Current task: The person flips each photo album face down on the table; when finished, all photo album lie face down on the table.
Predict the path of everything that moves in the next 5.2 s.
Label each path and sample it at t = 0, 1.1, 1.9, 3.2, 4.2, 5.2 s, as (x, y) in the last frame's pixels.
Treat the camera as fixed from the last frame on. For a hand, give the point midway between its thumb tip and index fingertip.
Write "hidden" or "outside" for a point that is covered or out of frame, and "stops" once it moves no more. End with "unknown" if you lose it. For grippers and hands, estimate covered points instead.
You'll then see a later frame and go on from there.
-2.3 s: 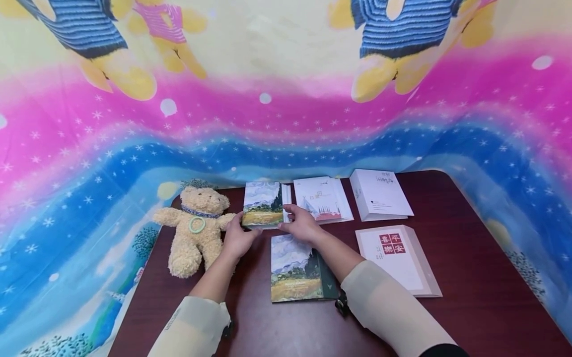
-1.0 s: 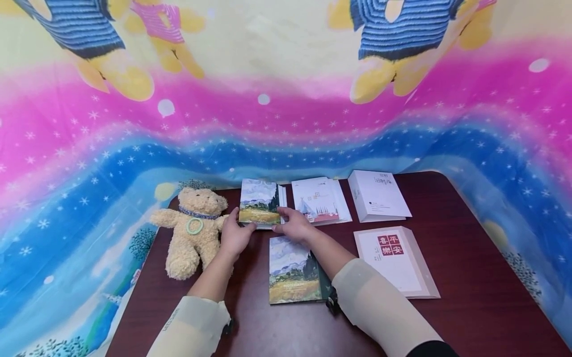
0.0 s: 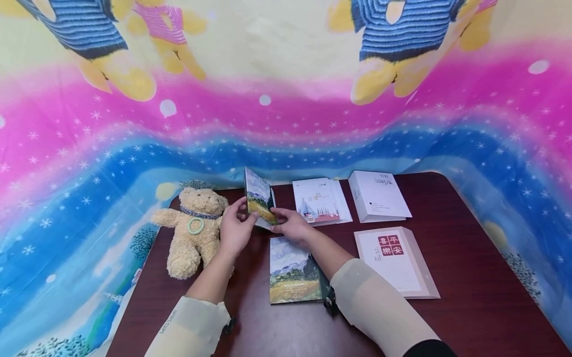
green album with landscape painting cover: (260, 197) (255, 197) (255, 196) (263, 195) (271, 197) (272, 200)
left hand: (254, 205) (259, 205) (260, 205) (266, 209) (271, 219) (270, 223)
right hand: (273, 219) (267, 220) (266, 199) (270, 196) (282, 196) (291, 200)

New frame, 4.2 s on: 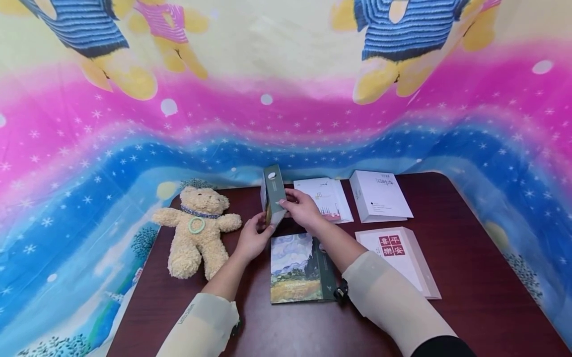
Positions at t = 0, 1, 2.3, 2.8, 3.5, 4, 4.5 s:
green album with landscape painting cover: (273, 196) (273, 200) (265, 205) stops
left hand: (272, 219) (271, 222) (260, 226) (259, 227) (260, 228) (261, 227) (268, 221)
right hand: (283, 195) (292, 200) (288, 212) (288, 215) (291, 217) (294, 215) (298, 213)

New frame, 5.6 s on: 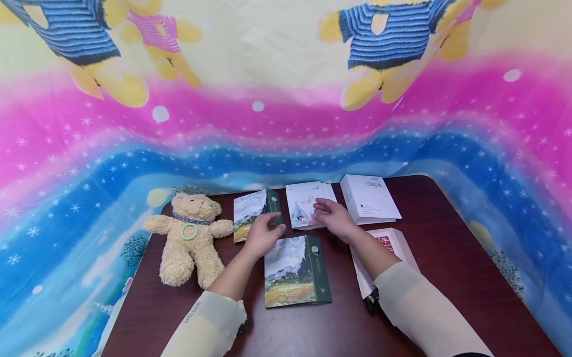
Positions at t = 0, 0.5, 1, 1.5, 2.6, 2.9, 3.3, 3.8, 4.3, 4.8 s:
white album with pastel illustration: (312, 204) (312, 204) (311, 206) (311, 205) (310, 203) (311, 201) (310, 199) (307, 199) (302, 197) (295, 195)
left hand: (285, 220) (290, 218) (294, 217) (298, 217) (300, 214) (301, 211) (302, 209) (304, 206) stops
right hand: (318, 208) (329, 206) (332, 205) (332, 206) (329, 210) (328, 211) (326, 211) (321, 212) (315, 211) (309, 212)

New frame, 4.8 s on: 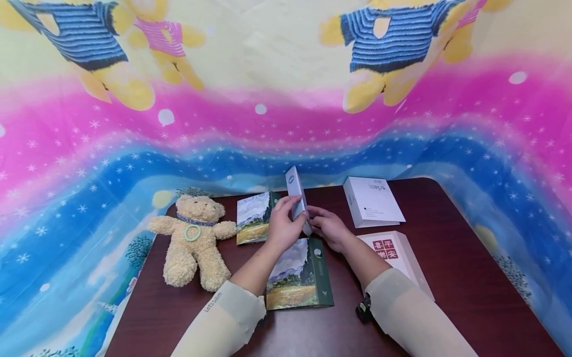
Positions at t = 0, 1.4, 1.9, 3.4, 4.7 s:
white album with pastel illustration: (298, 197) (300, 197) (304, 196) (313, 200) (312, 204)
left hand: (307, 204) (305, 204) (307, 208) (310, 220) (308, 224)
right hand: (312, 214) (310, 198) (317, 198) (335, 200) (342, 211)

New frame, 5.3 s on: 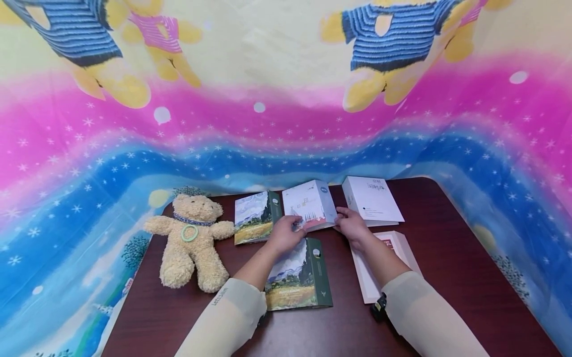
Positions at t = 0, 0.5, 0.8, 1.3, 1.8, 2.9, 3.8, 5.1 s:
left hand: (306, 224) (306, 224) (307, 224) (307, 221) (317, 217) (339, 218) (350, 219) (363, 215)
right hand: (339, 214) (337, 216) (337, 218) (339, 217) (342, 214) (374, 212) (394, 209) (399, 209)

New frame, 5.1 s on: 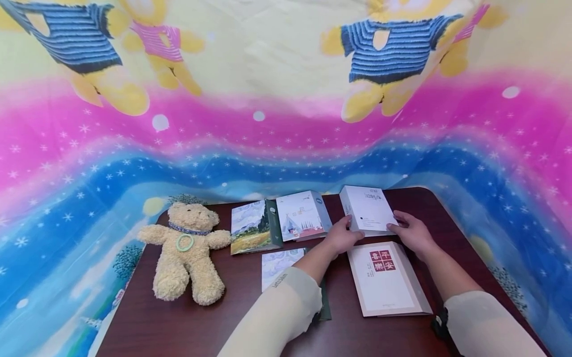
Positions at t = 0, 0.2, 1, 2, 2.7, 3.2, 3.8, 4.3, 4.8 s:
white album with black lettering: (368, 210) (368, 209) (367, 208) (363, 205) (363, 204) (362, 202) (359, 200) stops
left hand: (361, 224) (362, 225) (362, 224) (362, 219) (362, 218) (360, 215) (360, 213) stops
right hand: (396, 218) (395, 218) (393, 219) (387, 220) (385, 217) (377, 210) (372, 206) stops

